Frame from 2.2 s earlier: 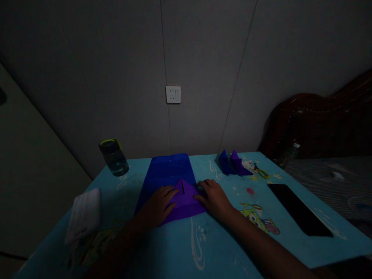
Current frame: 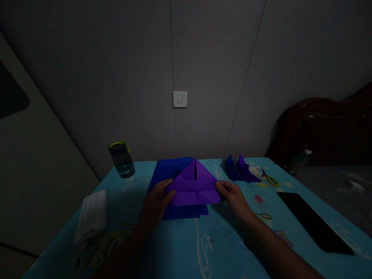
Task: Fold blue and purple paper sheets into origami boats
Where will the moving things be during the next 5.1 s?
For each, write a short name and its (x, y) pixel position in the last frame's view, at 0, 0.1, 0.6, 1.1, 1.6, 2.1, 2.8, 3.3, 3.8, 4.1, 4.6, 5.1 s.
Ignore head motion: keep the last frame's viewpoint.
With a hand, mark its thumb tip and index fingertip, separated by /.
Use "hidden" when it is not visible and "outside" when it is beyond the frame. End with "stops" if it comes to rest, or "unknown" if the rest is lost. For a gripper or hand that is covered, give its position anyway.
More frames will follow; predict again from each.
purple origami paper: (195, 187) (195, 187) (194, 186) (194, 188) (195, 189) (191, 179) (188, 179) (189, 182) (190, 184) (193, 180) (203, 178) (203, 178)
left hand: (175, 190)/(174, 181) (175, 190)/(175, 182) (172, 189)/(174, 188) (169, 193)/(172, 186) (169, 194)/(172, 190) (169, 187)/(166, 178) (168, 186)/(167, 182) (172, 189)/(171, 180) (181, 197)/(183, 186) (201, 210)/(206, 191) (184, 192)/(187, 179) (178, 197)/(179, 184)
right hand: (215, 183)/(215, 192) (215, 182)/(215, 191) (215, 185)/(213, 187) (217, 186)/(212, 183) (219, 186)/(217, 182) (216, 183)/(213, 177) (209, 188)/(207, 180) (212, 188)/(209, 182) (203, 195)/(198, 187) (202, 196)/(194, 192) (212, 186)/(205, 187) (212, 186)/(207, 187)

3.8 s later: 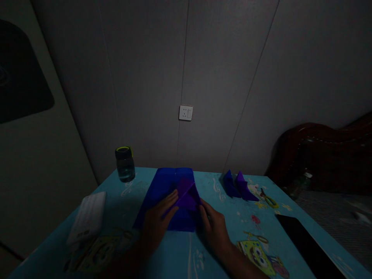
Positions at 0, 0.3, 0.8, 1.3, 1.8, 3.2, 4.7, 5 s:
purple origami paper: (187, 195) (190, 191) (201, 189) (201, 190) (191, 194) (197, 208) (198, 203) (199, 211)
left hand: (177, 206)/(180, 195) (196, 222)/(202, 203) (181, 203)/(184, 190) (174, 207)/(176, 194) (183, 196)/(175, 184) (191, 213)/(196, 209) (187, 203)/(186, 197) (188, 205)/(189, 207)
right hand: (199, 208)/(195, 199) (198, 208)/(191, 203) (208, 199)/(202, 200) (209, 199)/(203, 200) (202, 204)/(205, 204) (209, 204)/(204, 202) (212, 203)/(209, 204) (210, 201)/(207, 205)

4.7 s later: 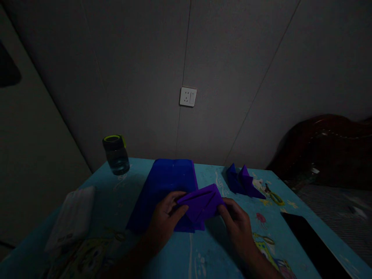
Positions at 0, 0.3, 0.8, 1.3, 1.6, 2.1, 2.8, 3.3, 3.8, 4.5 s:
purple origami paper: (201, 205) (203, 214) (201, 211) (201, 206) (199, 204) (200, 204) (201, 207) (201, 202) (202, 208) (197, 204)
left hand: (189, 205)/(188, 196) (189, 208)/(190, 208) (182, 213)/(187, 208) (187, 218)/(184, 210) (187, 218)/(184, 216) (187, 221)/(184, 214) (190, 213)/(189, 206) (189, 207)/(192, 191) (196, 220)/(198, 196) (179, 199)/(191, 191)
right hand: (218, 205)/(213, 205) (216, 203)/(211, 205) (224, 215)/(219, 212) (221, 211)/(213, 206) (218, 210)/(211, 206) (218, 212)/(215, 210) (214, 206)/(211, 200) (213, 211)/(210, 195) (201, 220)/(198, 213) (212, 216)/(203, 205)

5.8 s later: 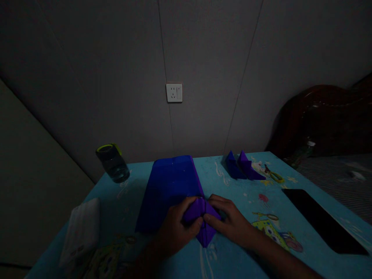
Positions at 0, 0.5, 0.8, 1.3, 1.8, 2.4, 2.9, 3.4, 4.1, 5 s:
purple origami paper: (203, 218) (203, 220) (204, 221) (201, 210) (193, 198) (196, 204) (193, 209) (196, 204) (193, 201) (175, 206)
left hand: (198, 218)/(200, 202) (203, 214)/(200, 210) (202, 215)/(199, 209) (185, 200)/(183, 194) (169, 191)/(164, 189) (189, 209)/(189, 203) (188, 207)/(187, 201) (201, 211)/(201, 200) (193, 201)/(192, 201) (177, 200)/(179, 197)
right hand: (202, 216)/(207, 220) (202, 213)/(204, 222) (203, 212)/(202, 216) (214, 198)/(214, 199) (217, 193)/(217, 193) (204, 217)/(202, 203) (207, 212)/(204, 212) (209, 204)/(206, 203) (206, 204)/(208, 213) (202, 223)/(199, 240)

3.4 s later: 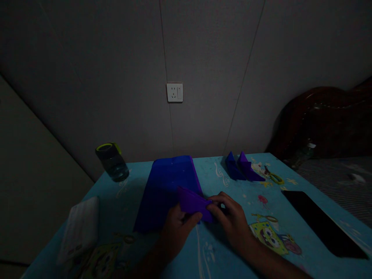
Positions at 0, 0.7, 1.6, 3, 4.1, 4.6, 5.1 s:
purple origami paper: (195, 205) (192, 202) (174, 206) (200, 221) (184, 212) (198, 227) (203, 225)
left hand: (200, 212)/(200, 201) (192, 202)/(191, 202) (176, 200)/(179, 197) (199, 209)/(196, 199) (185, 197)/(187, 189) (194, 208)/(198, 193) (199, 215)/(199, 195)
right hand: (208, 205)/(206, 204) (205, 205)/(207, 214) (200, 224)/(198, 241) (205, 212)/(194, 203) (235, 181)/(210, 178) (199, 215)/(192, 204) (203, 210)/(194, 205)

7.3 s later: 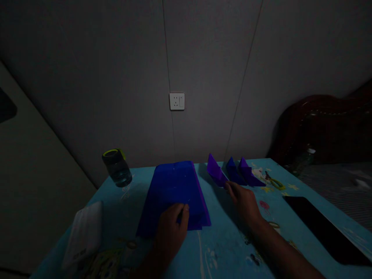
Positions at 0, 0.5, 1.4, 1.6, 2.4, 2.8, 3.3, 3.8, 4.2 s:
left hand: (188, 206)/(191, 214) (188, 208)/(190, 216) (189, 209)/(189, 214) (189, 211)/(189, 215) (189, 211)/(190, 215) (190, 211)/(190, 214) (189, 211)/(190, 215) (189, 211)/(190, 217) (182, 204)/(183, 209)
right hand: (227, 186)/(223, 184) (229, 183)/(226, 182) (249, 177)/(248, 170) (254, 179)/(258, 178) (255, 176)/(257, 172) (238, 180)/(238, 177) (244, 180)/(240, 174) (222, 184)/(217, 182) (234, 181)/(229, 178)

